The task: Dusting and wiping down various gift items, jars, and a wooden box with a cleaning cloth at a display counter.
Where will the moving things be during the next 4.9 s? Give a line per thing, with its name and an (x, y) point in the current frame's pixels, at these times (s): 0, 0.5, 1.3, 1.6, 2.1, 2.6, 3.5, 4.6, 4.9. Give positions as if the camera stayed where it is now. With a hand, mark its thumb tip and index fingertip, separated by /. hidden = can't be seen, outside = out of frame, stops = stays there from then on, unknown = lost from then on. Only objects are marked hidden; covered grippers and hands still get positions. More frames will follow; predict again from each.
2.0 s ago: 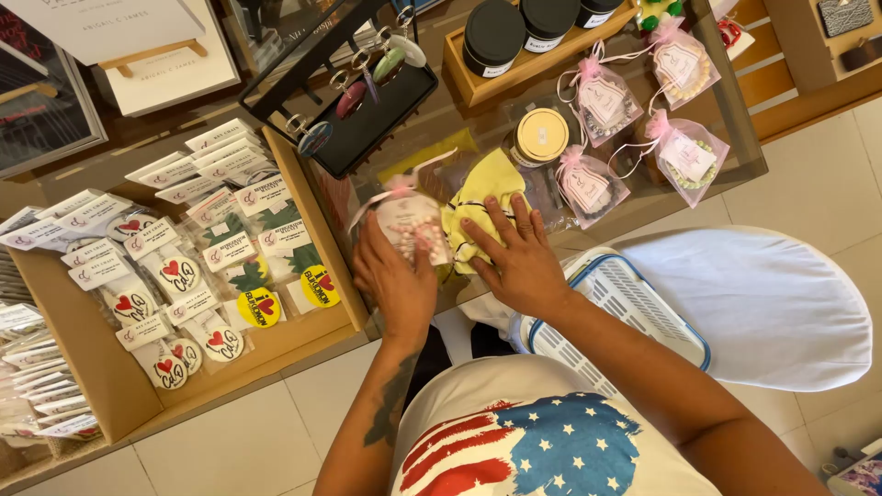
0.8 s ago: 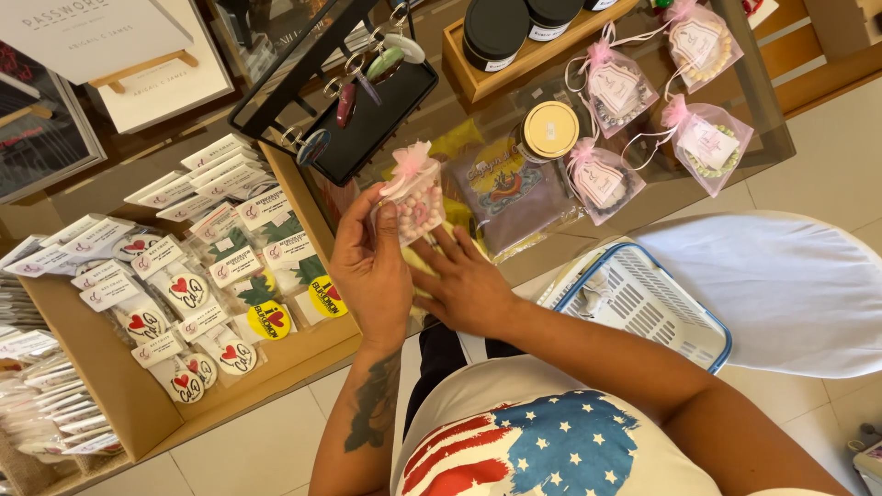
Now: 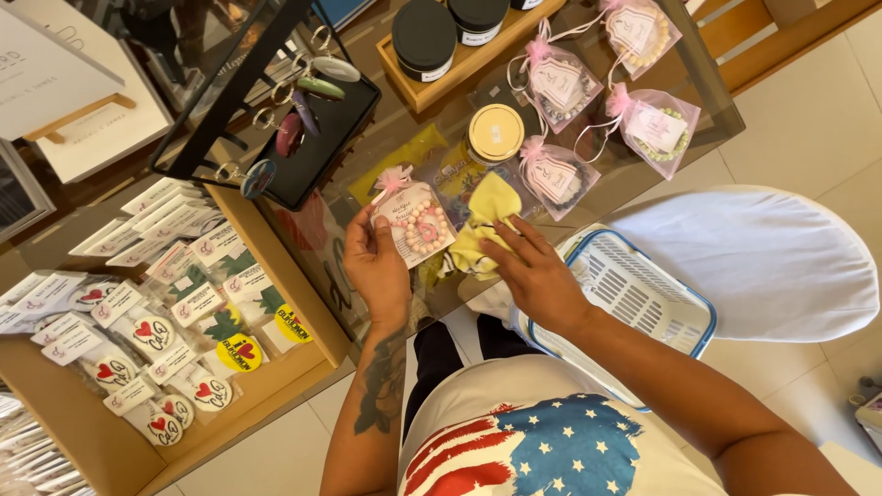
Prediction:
yellow cleaning cloth: (482, 225) (526, 215) (541, 191) (546, 213) (521, 205) (565, 171) (571, 184) (490, 218) (512, 200)
pink pouch with pink bead bracelet: (415, 220) (466, 194) (468, 194) (475, 191) (495, 199) (512, 221) (532, 224) (468, 185) (440, 210)
left hand: (382, 222)/(374, 208) (477, 215)/(449, 176) (521, 242)/(509, 204) (471, 206)/(428, 174) (479, 208)/(475, 191) (479, 216)/(474, 193) (505, 208)/(503, 183) (445, 209)/(451, 189) (394, 207)/(399, 187)
right hand: (493, 264)/(478, 242) (539, 248)/(529, 221) (534, 240)/(525, 213) (556, 251)/(540, 231) (530, 233)/(509, 211) (573, 206)/(561, 180) (580, 213)/(567, 183) (501, 274)/(472, 253) (523, 230)/(508, 203)

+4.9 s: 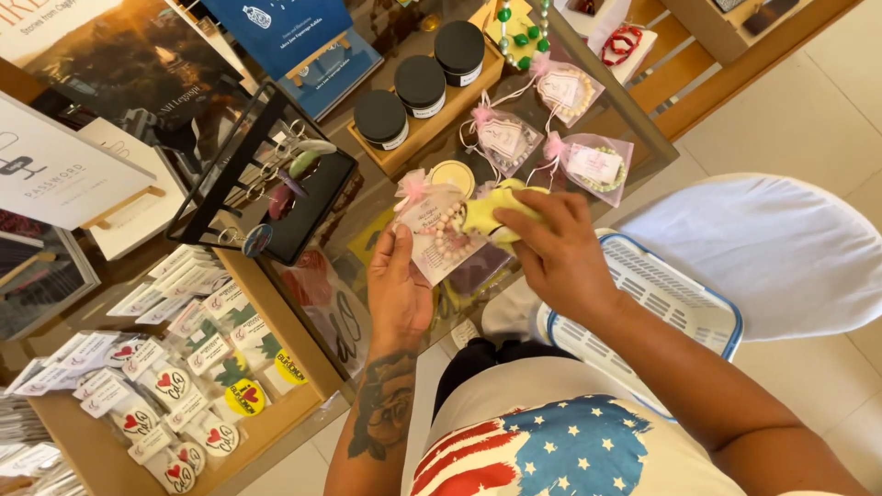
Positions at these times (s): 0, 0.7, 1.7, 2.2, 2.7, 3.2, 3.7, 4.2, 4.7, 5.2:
yellow cleaning cloth: (499, 211) (515, 176) (549, 137) (537, 145) (569, 174) (559, 168) (523, 216) (524, 201) (519, 184) (521, 172)
pink pouch with pink bead bracelet: (441, 230) (478, 227) (529, 168) (544, 170) (524, 176) (475, 203) (452, 257) (461, 248) stops
small jar with gold lid: (451, 180) (451, 180) (451, 180) (451, 180) (451, 180) (451, 180) (451, 180) (451, 180) (468, 172) (463, 158)
left hand: (400, 232)/(403, 215) (433, 234)/(432, 217) (463, 197)/(461, 185) (472, 191)/(474, 183) (454, 193)/(454, 189) (418, 230)/(414, 225) (414, 274)/(406, 268) (436, 258)/(396, 251) (488, 211)/(453, 195) (489, 212)/(466, 194)
right hand: (513, 236)/(495, 213) (537, 196)/(514, 170) (573, 157)/(548, 140) (548, 138)/(526, 129) (556, 162)/(532, 157) (555, 173)/(537, 152) (517, 215)/(500, 201) (512, 189)/(502, 177) (512, 169)/(504, 159) (520, 153)/(512, 144)

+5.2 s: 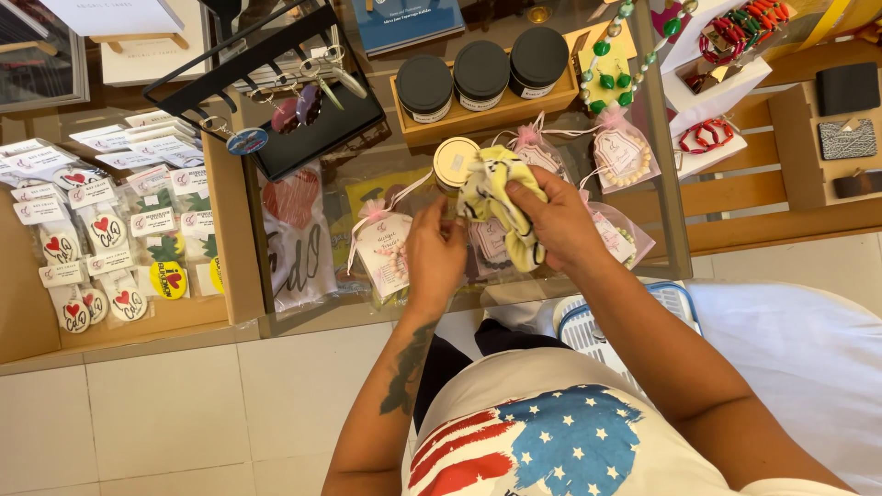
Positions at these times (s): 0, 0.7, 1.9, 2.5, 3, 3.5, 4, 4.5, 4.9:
yellow cleaning cloth: (502, 203) (561, 186) (486, 217) (499, 211) (531, 204) (506, 237) (480, 264) (478, 264) (528, 241)
pink pouch with dark bead bracelet: (488, 245) (491, 234) (481, 244) (453, 220) (469, 223) (436, 220) (416, 247) (410, 240) (436, 229)
left hand: (459, 225)/(446, 197) (478, 237)/(467, 230) (463, 227)/(461, 222) (433, 215)/(433, 209) (447, 212)/(447, 203) (417, 210)/(415, 203) (406, 238)/(403, 228) (396, 234)/(390, 220) (431, 240)/(409, 210)
right hand: (508, 184)/(506, 171) (583, 169)/(579, 153) (516, 240)/(492, 220) (521, 237)/(496, 217) (529, 204)/(523, 179) (498, 233)/(487, 214) (464, 254)/(459, 248) (471, 261)/(464, 252) (533, 235)/(525, 221)

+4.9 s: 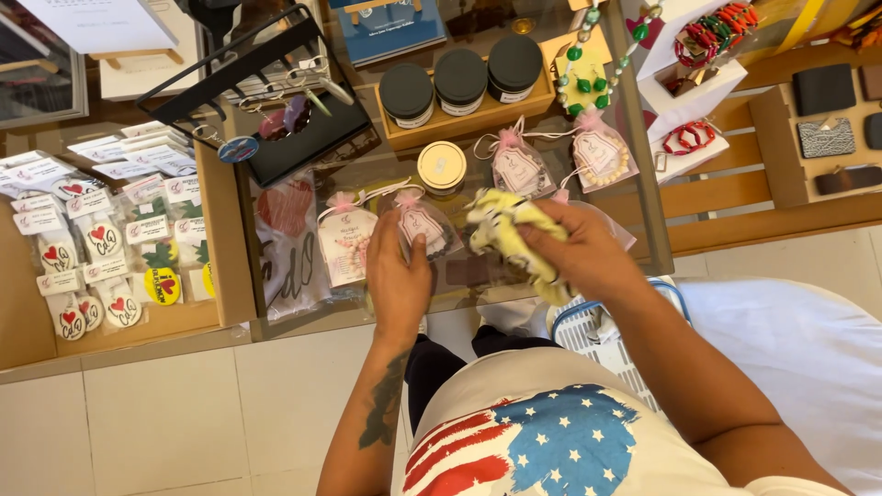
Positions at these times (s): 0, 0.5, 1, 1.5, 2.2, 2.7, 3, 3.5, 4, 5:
yellow cleaning cloth: (517, 237) (618, 205) (620, 199) (564, 192) (526, 224) (465, 259) (466, 256) (553, 218) (552, 190) (502, 202)
pink pouch with green bead bracelet: (602, 227) (592, 238) (563, 219) (501, 214) (478, 233) (410, 252) (408, 253) stops
pink pouch with gray bead bracelet: (520, 167) (520, 167) (520, 167) (520, 167) (520, 167) (520, 167) (520, 167) (520, 167) (524, 160) (498, 220)
left hand: (423, 239)/(401, 211) (566, 244)/(548, 238) (536, 215)/(534, 212) (471, 201)/(468, 198) (457, 219)/(453, 214) (392, 238)/(384, 230) (399, 241)/(374, 220) (497, 218)/(478, 193) (518, 177)/(489, 156) (485, 208)/(477, 188)
right hand: (522, 231)/(514, 218) (632, 183)/(631, 172) (622, 191)/(626, 170) (562, 203)/(560, 172) (541, 236)/(528, 210) (472, 267)/(457, 243) (475, 261)/(463, 239) (552, 219)/(549, 192) (550, 179)/(553, 160) (527, 225)/(507, 204)

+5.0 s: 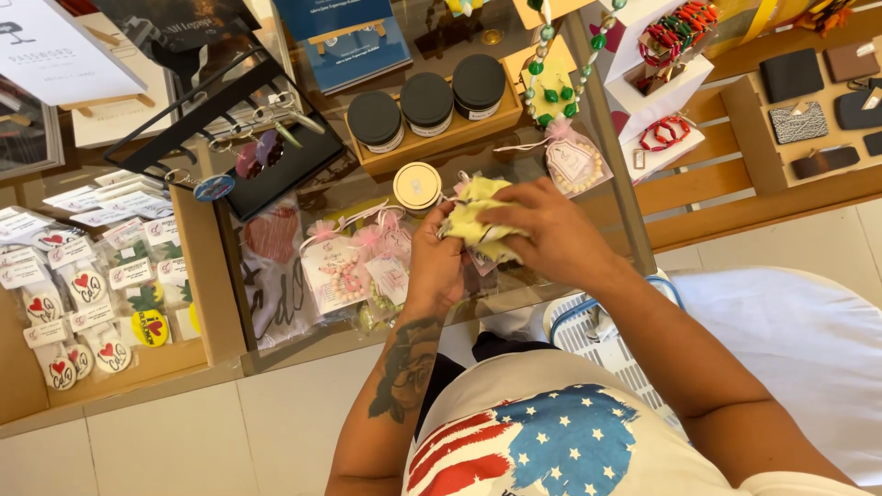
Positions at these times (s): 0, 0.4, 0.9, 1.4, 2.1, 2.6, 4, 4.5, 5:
yellow cleaning cloth: (480, 218) (491, 221) (535, 199) (525, 227) (408, 300) (384, 299) (597, 177) (551, 168) (558, 178)
pink pouch with gray bead bracelet: (478, 234) (470, 225) (478, 232) (396, 254) (359, 295) (347, 293) (331, 305) stops
pink pouch with cream bead bracelet: (575, 160) (575, 160) (575, 160) (575, 160) (575, 160) (575, 160) (557, 162) (534, 217) (537, 223)
left hand: (466, 222)/(457, 203) (461, 216)/(452, 202) (460, 224)/(452, 209) (376, 249)/(363, 230) (335, 296)/(324, 280) (320, 296)/(299, 278) (561, 171)/(546, 162) (536, 203)/(533, 188) (528, 216)/(512, 197)
right hand: (506, 238)/(484, 219) (528, 217)/(512, 193) (545, 208)/(535, 184) (529, 229)/(522, 204) (410, 306)/(398, 283) (391, 306)/(378, 287) (599, 171)/(604, 148) (558, 198)/(553, 168) (575, 203)/(564, 177)

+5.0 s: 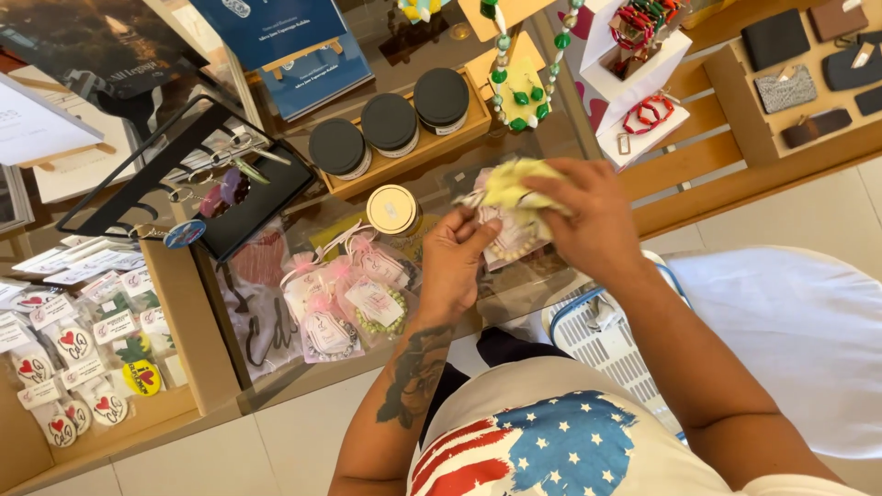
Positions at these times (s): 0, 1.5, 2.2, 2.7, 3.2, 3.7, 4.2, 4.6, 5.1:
yellow cleaning cloth: (521, 186) (457, 281) (428, 295) (421, 290) (374, 303) (430, 253) (459, 253) (474, 236) (471, 182)
pink pouch with dark bead bracelet: (380, 263) (380, 263) (380, 263) (380, 263) (329, 274) stops
pink pouch with gray bead bracelet: (327, 332) (327, 332) (327, 332) (327, 332) (268, 356) (267, 348) stops
pink pouch with cream bead bracelet: (511, 227) (343, 270) (322, 284) (304, 281) (257, 298) (262, 285) stops
left hand: (499, 224)/(482, 205) (329, 275)/(303, 258) (312, 297)/(272, 276) (404, 299)/(361, 264) (356, 306)/(314, 272) (420, 290)/(406, 250) (454, 284)/(438, 266) (476, 282)/(469, 235) (477, 222)/(460, 178)
right hand: (541, 208)/(525, 185) (449, 274)/(442, 259) (416, 287)/(409, 274) (409, 286)/(405, 265) (360, 303)/(355, 281) (435, 299)/(426, 254) (480, 258)/(480, 248) (486, 277)/(473, 243) (481, 211)/(463, 179)

